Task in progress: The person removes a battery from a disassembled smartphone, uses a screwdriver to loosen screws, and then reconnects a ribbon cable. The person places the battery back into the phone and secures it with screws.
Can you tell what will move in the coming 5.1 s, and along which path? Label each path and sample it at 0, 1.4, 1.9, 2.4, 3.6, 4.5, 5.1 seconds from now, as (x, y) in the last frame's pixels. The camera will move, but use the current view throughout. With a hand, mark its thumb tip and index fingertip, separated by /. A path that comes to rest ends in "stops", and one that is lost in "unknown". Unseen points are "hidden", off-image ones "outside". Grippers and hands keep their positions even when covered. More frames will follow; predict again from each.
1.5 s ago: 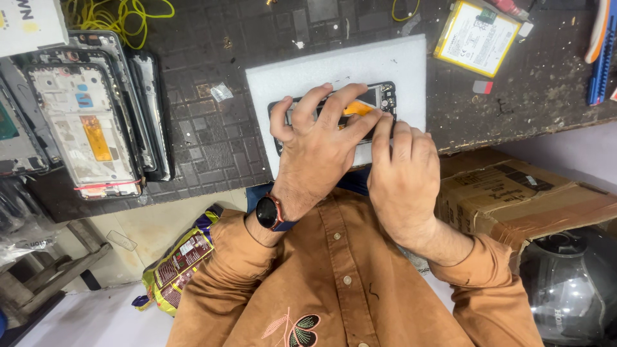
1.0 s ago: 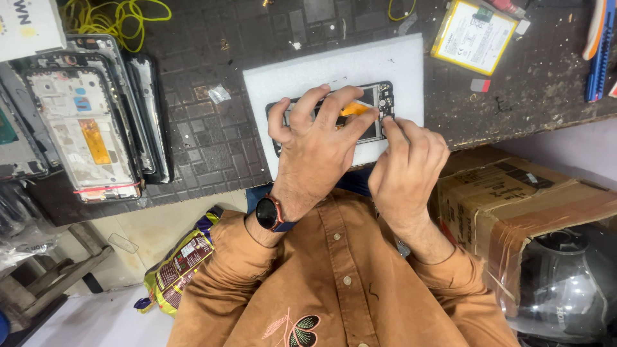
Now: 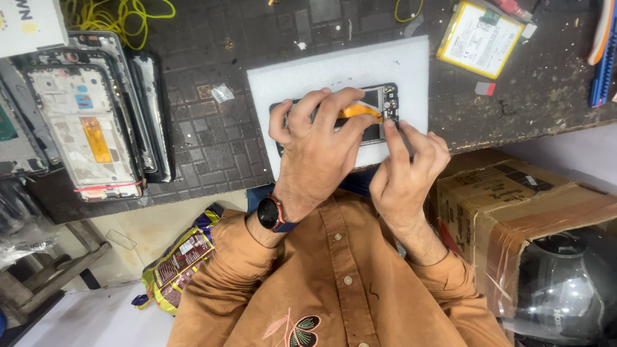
yellow-edged phone battery: (480, 40) (480, 40) (480, 40) (480, 40) (477, 85) (360, 122) (355, 122)
orange ribbon cable: (356, 111) (344, 115) (349, 114) (350, 112) (347, 112) hidden hidden
left hand: (359, 123)/(367, 123) (320, 119)/(318, 116) (330, 131)/(334, 119) (327, 124)/(324, 118) (320, 127)/(320, 119) (309, 127)/(311, 110) (315, 125)/(306, 107)
right hand: (396, 156)/(389, 123) (367, 154)/(360, 113) (362, 150)/(351, 112) (362, 148)/(341, 112) (501, 88)/(532, 79) (369, 113)/(382, 95) (367, 113)/(369, 106)

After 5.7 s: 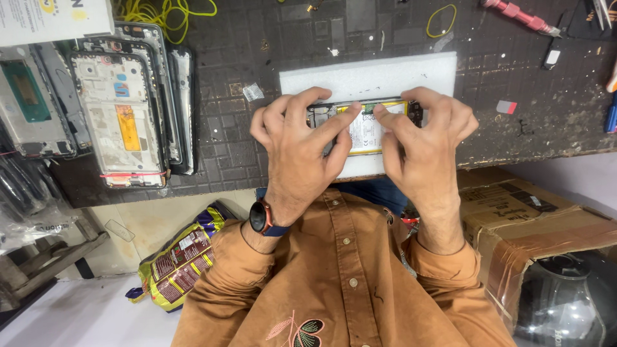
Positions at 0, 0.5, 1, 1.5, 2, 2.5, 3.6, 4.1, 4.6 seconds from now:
yellow-edged phone battery: (372, 128) (376, 128) (380, 127) (389, 124) stops
small black speaker cover: (554, 50) (554, 50) (554, 50) (554, 50) (554, 50) (564, 64) (540, 103) (545, 138) (491, 127)
left hand: (344, 130)/(359, 110) (358, 135)/(357, 111) (348, 129)/(344, 109) (332, 121)/(328, 115) (323, 121)/(317, 117) stops
right hand: (389, 130)/(378, 117) (380, 137)/(381, 117) (434, 137)/(437, 132) (412, 137)/(417, 135) (524, 108)/(553, 96) (567, 84)/(574, 85) (533, 119)/(553, 108) (542, 143)/(550, 142) (470, 139)/(496, 133)

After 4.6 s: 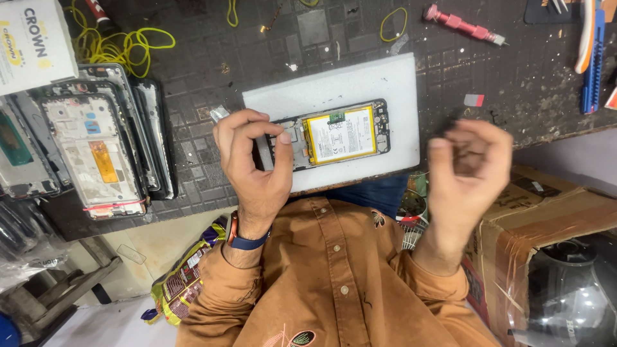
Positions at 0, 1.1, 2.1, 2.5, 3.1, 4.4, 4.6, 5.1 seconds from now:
small black speaker cover: (453, 122) (381, 123) stops
left hand: (283, 134)/(277, 133) (292, 135)/(285, 131) (380, 127)/(378, 97) (379, 125)/(379, 99) (387, 110)/(373, 108) (383, 135)/(380, 106) (385, 135)/(379, 104) (383, 127)/(377, 106)
right hand: (436, 136)/(459, 127) (388, 138)/(389, 120) (375, 152)/(390, 142) (376, 153)/(390, 141) (378, 155)/(387, 146) (354, 188)/(389, 147) stops

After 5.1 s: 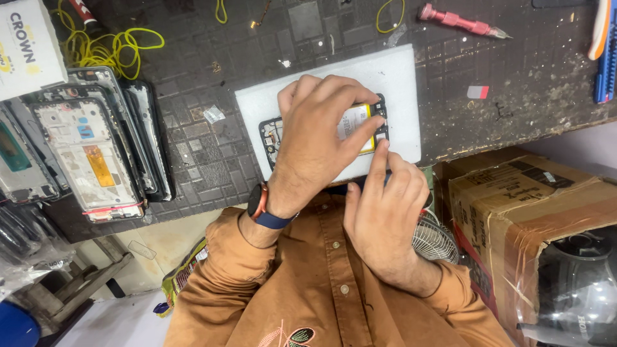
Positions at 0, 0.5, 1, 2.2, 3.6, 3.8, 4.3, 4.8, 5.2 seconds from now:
opened black smartphone chassis: (325, 134) (325, 136) (323, 133) (327, 132) (312, 105) (306, 103) (310, 103) (307, 101) (309, 97)
small black speaker cover: (381, 120) (381, 124) (379, 121) (382, 117) (367, 135) (361, 138) (363, 141) (363, 134) (367, 128)
white foam pad: (332, 119) (332, 119) (332, 119) (332, 119) (318, 101) (312, 101) stops
left hand: (379, 123)/(373, 101) (380, 127)/(371, 106) (379, 117)/(374, 102) (380, 114)/(371, 81) (314, 152)/(337, 109) (340, 157)/(333, 137) (352, 163)/(347, 153) stops
right hand: (352, 187)/(384, 144) (379, 153)/(393, 141) (377, 150)/(392, 137) (373, 170)/(396, 137) (364, 156)/(359, 136) (364, 153)/(358, 136) (367, 155)/(360, 139) (362, 152)/(354, 131) (365, 144)/(383, 109)

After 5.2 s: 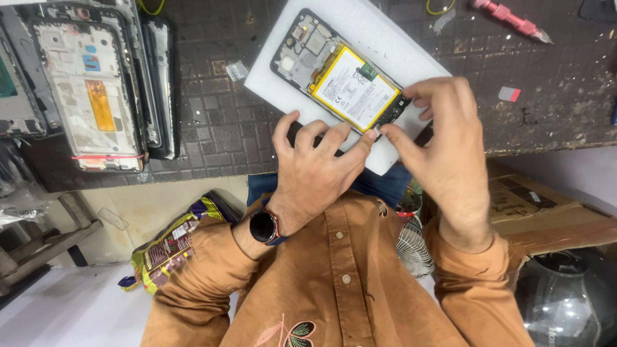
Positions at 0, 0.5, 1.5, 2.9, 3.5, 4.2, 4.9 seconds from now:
opened black smartphone chassis: (337, 72) (336, 70) (336, 71) (337, 101) (337, 106) stops
white foam pad: (345, 71) (345, 71) (343, 75) (349, 96) stops
pink precision screwdriver: (512, 19) (512, 19) (512, 19) (512, 19) (515, 14) (586, 32) outside
left hand: (364, 147)/(369, 138) (362, 153)/(370, 134) (368, 140)/(386, 110) (387, 141)/(398, 94) (388, 138)/(394, 96) (382, 144)/(389, 97) (382, 141)/(389, 96)
right hand: (385, 130)/(412, 95) (387, 115)/(410, 88) (428, 79)/(427, 76) (399, 141)/(408, 125) (504, 42)/(518, 17) (566, 48)/(565, 39) outside

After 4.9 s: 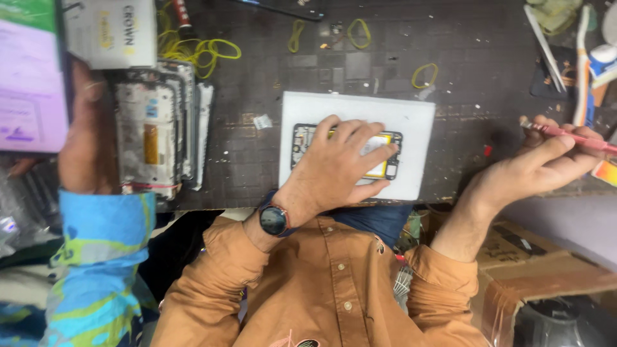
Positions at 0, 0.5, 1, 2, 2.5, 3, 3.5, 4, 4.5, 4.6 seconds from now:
pink precision screwdriver: (573, 138) (574, 144) (571, 138) (560, 132) (560, 131) (554, 133) (553, 132) (558, 134) (595, 183) (591, 194)
right hand: (572, 137)/(587, 127) (570, 135)/outside (568, 137)/outside (549, 123)/outside (549, 120)/outside (542, 124)/(611, 133) (540, 123)/(612, 134) (550, 124)/(615, 138) (599, 184)/outside (600, 195)/outside

